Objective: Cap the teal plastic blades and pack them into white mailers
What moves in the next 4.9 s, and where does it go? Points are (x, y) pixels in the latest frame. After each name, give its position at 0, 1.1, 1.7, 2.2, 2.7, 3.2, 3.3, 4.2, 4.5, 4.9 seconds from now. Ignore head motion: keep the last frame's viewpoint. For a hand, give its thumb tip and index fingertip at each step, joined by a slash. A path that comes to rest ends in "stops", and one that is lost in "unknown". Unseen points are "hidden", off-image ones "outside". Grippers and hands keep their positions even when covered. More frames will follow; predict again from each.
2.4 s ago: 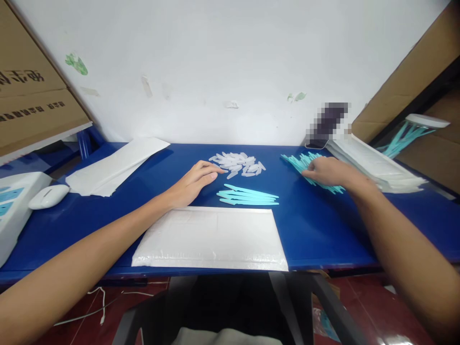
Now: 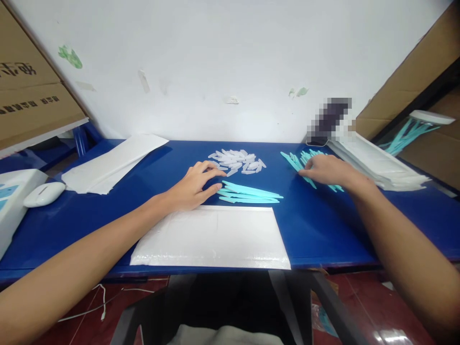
small bunch of teal plastic blades: (297, 167) (289, 166) (292, 169) (261, 179) (252, 177) (257, 163) (257, 162) (254, 160) (258, 159) (255, 156)
left hand: (223, 185)/(228, 178) (224, 186)/(228, 178) (223, 187)/(228, 179) (213, 166)/(218, 165) (214, 156)/(217, 160) (220, 174)/(232, 173) (218, 174)/(226, 172) (208, 174)/(216, 171) (211, 172)/(220, 166) (212, 171)/(220, 163)
right hand: (298, 173)/(307, 177) (295, 174)/(298, 171) (297, 178)/(311, 180) (268, 188)/(280, 187) (254, 187)/(266, 187) (259, 170)/(267, 174) (259, 166)/(267, 170) (260, 158)/(265, 171) (251, 167)/(259, 169) (261, 157)/(259, 167)

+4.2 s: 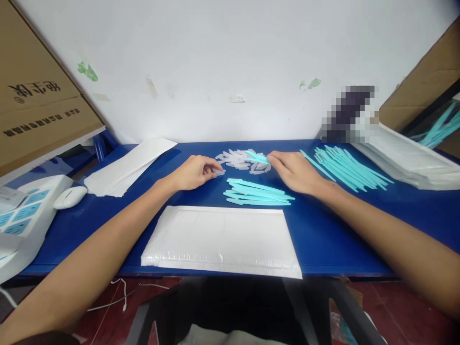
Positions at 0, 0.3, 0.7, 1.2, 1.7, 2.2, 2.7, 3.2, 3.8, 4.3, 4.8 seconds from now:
small bunch of teal plastic blades: (262, 159) (266, 158) (263, 155) (262, 154) (257, 163) (256, 161) (259, 162) (260, 160) (254, 165) stops
small translucent blade caps: (218, 172) (218, 171) (220, 169) (219, 166) (221, 163) (225, 159) (230, 163) (228, 159) (233, 161) (231, 159) (233, 162)
left hand: (215, 175)/(223, 172) (218, 173)/(227, 166) (219, 172)/(227, 163) (218, 167)/(225, 166) (219, 167)/(227, 160) (222, 160)/(233, 152) (230, 165)/(240, 160) (233, 162)/(234, 153) (239, 167)/(239, 153) (234, 155)/(234, 153) (239, 162)/(232, 160)
right hand: (268, 157)/(274, 170) (259, 167)/(267, 168) (269, 156)/(268, 167) (265, 160)/(268, 169) (262, 165)/(268, 173) (261, 165)/(270, 175) (262, 167)/(260, 173) (264, 164)/(272, 173) (262, 168)/(258, 173) stops

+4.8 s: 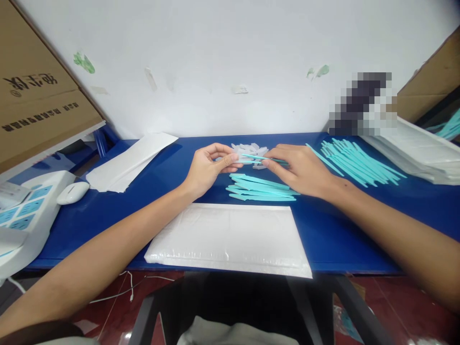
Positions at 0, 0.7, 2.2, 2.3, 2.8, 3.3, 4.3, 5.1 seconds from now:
small bunch of teal plastic blades: (257, 158) (259, 156) (254, 161) (255, 160) (254, 171) (258, 163) (285, 176) (285, 176)
small translucent blade caps: (236, 156) (234, 153) (235, 157) (235, 156) (234, 166) (242, 161) hidden hidden
left hand: (242, 156)/(235, 154) (235, 149)/(232, 146) (239, 153)/(239, 153) (238, 151)/(240, 152) (239, 163)/(242, 158) (233, 150)/(213, 164) (221, 164)/(226, 163) (250, 166)/(256, 166)
right hand: (265, 162)/(261, 166) (265, 160)/(260, 162) (262, 166)/(252, 162) (263, 166)/(252, 163) (262, 175)/(250, 177) (265, 165)/(264, 171) (268, 182)/(269, 187) (296, 189)/(297, 187)

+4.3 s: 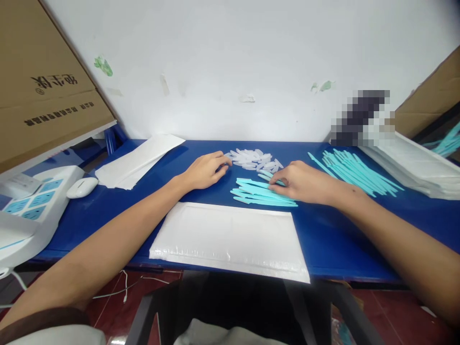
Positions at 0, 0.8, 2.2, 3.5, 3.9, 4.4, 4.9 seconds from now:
small bunch of teal plastic blades: hidden (276, 188) (292, 168) (277, 148) (278, 147) (286, 140) (284, 154)
left hand: (227, 167)/(231, 167) (254, 170)/(260, 171) (243, 173)/(244, 174) (232, 180)/(236, 184) (224, 175)/(233, 180) (220, 165)/(232, 164) (225, 170)/(232, 168)
right hand: (272, 187)/(271, 192) (298, 195)/(299, 193) (298, 172)/(293, 173) (283, 156)/(277, 152) (289, 154)/(284, 150) (287, 151)/(294, 162) (280, 158)/(287, 172)

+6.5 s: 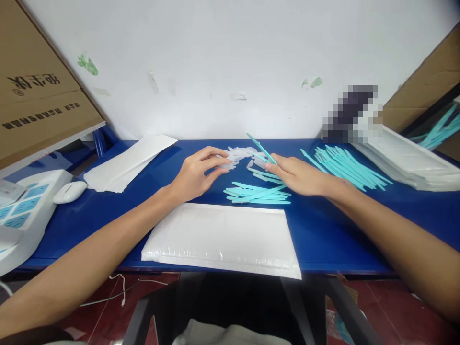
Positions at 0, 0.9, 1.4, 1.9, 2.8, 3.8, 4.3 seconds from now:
small bunch of teal plastic blades: (264, 151) (276, 148) (265, 172) (262, 165) (246, 169) (245, 172) (246, 173)
small translucent blade caps: (229, 166) (229, 167) (229, 167) (228, 166) (232, 170) (233, 171) (237, 173)
left hand: (227, 169)/(232, 165) (225, 172)/(232, 166) (224, 171)/(231, 165) (222, 170)/(230, 161) (231, 174)/(234, 170) (233, 173)/(235, 170) (242, 177)/(241, 171)
right hand: (263, 165)/(267, 172) (270, 153)/(285, 163) (263, 180)/(272, 176) (268, 170)/(264, 163) (267, 176)/(243, 164) (263, 178)/(242, 167) (256, 179)/(242, 167)

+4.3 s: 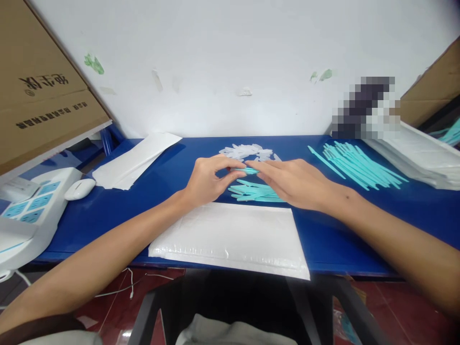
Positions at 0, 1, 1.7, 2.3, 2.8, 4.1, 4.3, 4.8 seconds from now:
small bunch of teal plastic blades: (252, 171) (273, 160) (269, 167) stops
small bunch of teal plastic blades: hidden hidden (264, 188) (265, 191) (266, 185) (283, 135) (284, 139) (279, 143)
small translucent blade caps: (242, 171) (257, 158) hidden hidden hidden hidden hidden hidden
small translucent blade cap: hidden hidden hidden (233, 167) (226, 170) (220, 164) (219, 167) (221, 169)
left hand: (247, 174)/(246, 169) (232, 163)/(234, 158) (227, 170)/(234, 166) (227, 172)/(234, 170) (225, 170)/(227, 172) (220, 167)/(221, 167) (219, 162)/(220, 162) (219, 170)/(224, 172)
right hand: (261, 177)/(247, 165) (274, 163)/(277, 169) (271, 188)/(269, 185) (270, 194)/(278, 196) (272, 193)/(286, 195) (284, 141)/(282, 152) (285, 146)/(279, 149) (281, 151)/(276, 153)

